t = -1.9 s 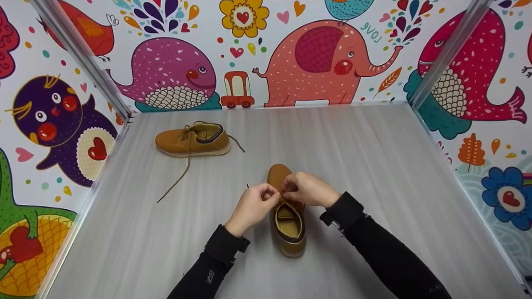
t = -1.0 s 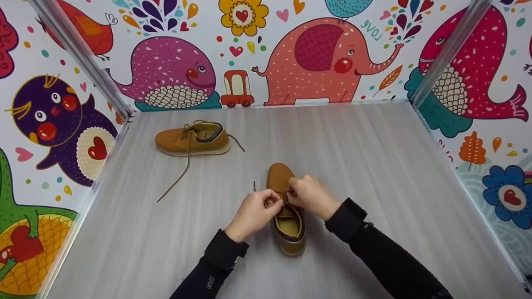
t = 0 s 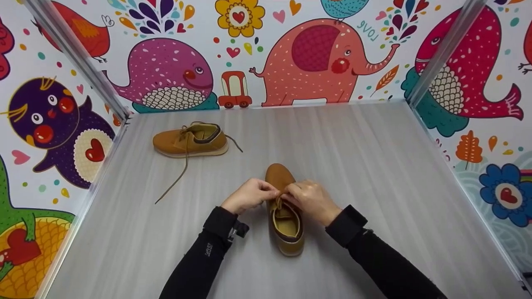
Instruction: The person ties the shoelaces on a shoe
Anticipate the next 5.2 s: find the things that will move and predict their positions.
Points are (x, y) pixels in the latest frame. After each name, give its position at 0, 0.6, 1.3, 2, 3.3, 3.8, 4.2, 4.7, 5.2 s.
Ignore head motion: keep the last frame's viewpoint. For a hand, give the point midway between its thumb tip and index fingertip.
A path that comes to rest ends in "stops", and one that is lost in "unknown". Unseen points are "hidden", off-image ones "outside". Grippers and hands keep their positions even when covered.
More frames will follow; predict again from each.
left hand: (279, 199) (276, 198) (260, 206) (264, 203) (248, 210) (253, 209) (253, 203) (248, 208) (253, 200)
right hand: (282, 199) (282, 208) (298, 205) (301, 204) (309, 209) (307, 209) (308, 200) (313, 207) (305, 197)

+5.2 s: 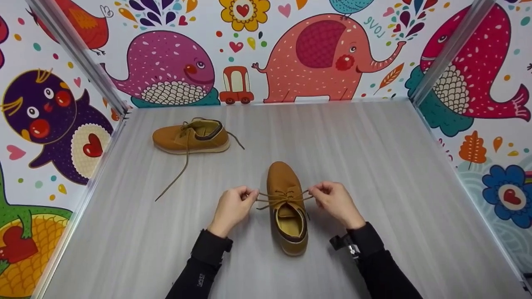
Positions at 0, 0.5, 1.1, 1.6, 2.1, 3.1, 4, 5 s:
tan lace-up shoe: (287, 208) (287, 207) (288, 208) (288, 208) (288, 208) (319, 163) (331, 140) (331, 141)
left hand: (256, 199) (250, 198) (243, 210) (256, 218) (276, 224) (316, 177) (329, 152) (202, 149)
right hand: (309, 196) (314, 198) (320, 209) (317, 205) (308, 230) (327, 187) (340, 160) (350, 186)

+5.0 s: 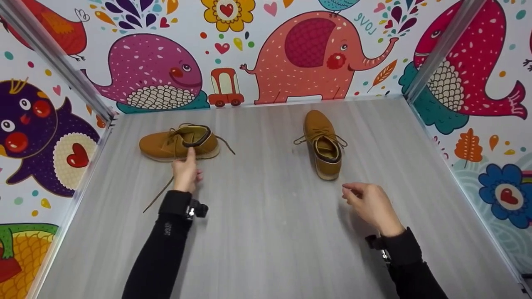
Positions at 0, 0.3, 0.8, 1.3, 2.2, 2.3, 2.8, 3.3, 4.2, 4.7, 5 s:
tan lace-up shoe: (179, 143) (179, 143) (180, 142) (207, 142) (268, 201) (269, 203) (271, 208) stops
left hand: (191, 156) (185, 153) (190, 151) (198, 149) (254, 202) (254, 204) (258, 209) (259, 204) (238, 207) (229, 211) (229, 214)
right hand: (343, 191) (334, 200) (327, 208) (307, 208) (294, 199) (292, 199) (297, 196) (301, 203) (315, 196) (325, 198) (329, 198)

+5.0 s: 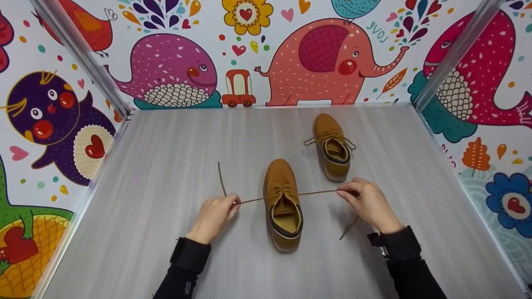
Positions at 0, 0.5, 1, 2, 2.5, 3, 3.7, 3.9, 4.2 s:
left hand: (239, 208) (242, 183) (292, 156) (267, 167) (265, 189) (273, 187) (277, 192) (272, 191) (260, 196)
right hand: (337, 197) (337, 199) (341, 199) (335, 184) (265, 165) (302, 186) (308, 194) (324, 190) (342, 193)

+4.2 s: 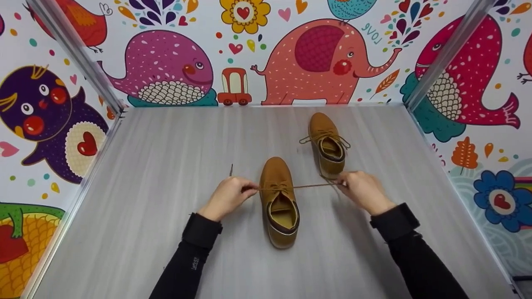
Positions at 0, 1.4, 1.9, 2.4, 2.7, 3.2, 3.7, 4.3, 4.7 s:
left hand: (257, 193) (274, 184) (273, 189) (273, 189) (263, 191) (263, 197) (264, 198) (248, 201) (250, 201)
right hand: (338, 190) (283, 185) (295, 192) (293, 195) (317, 196) (311, 195) (300, 200) (317, 203) (314, 200)

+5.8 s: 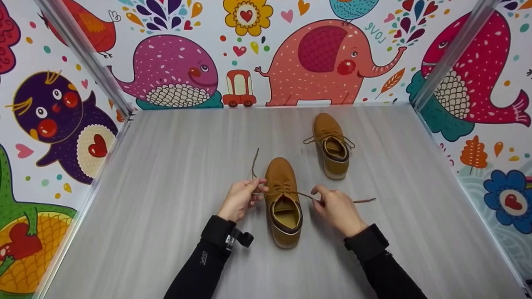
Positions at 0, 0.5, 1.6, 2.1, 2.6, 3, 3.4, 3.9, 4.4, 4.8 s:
left hand: (262, 184) (267, 185) (272, 191) (270, 192) (265, 187) (264, 191) (266, 203) (260, 224) (256, 213) (250, 197)
right hand: (313, 202) (305, 204) (261, 155) (266, 184) (270, 199) (275, 192) (279, 188) stops

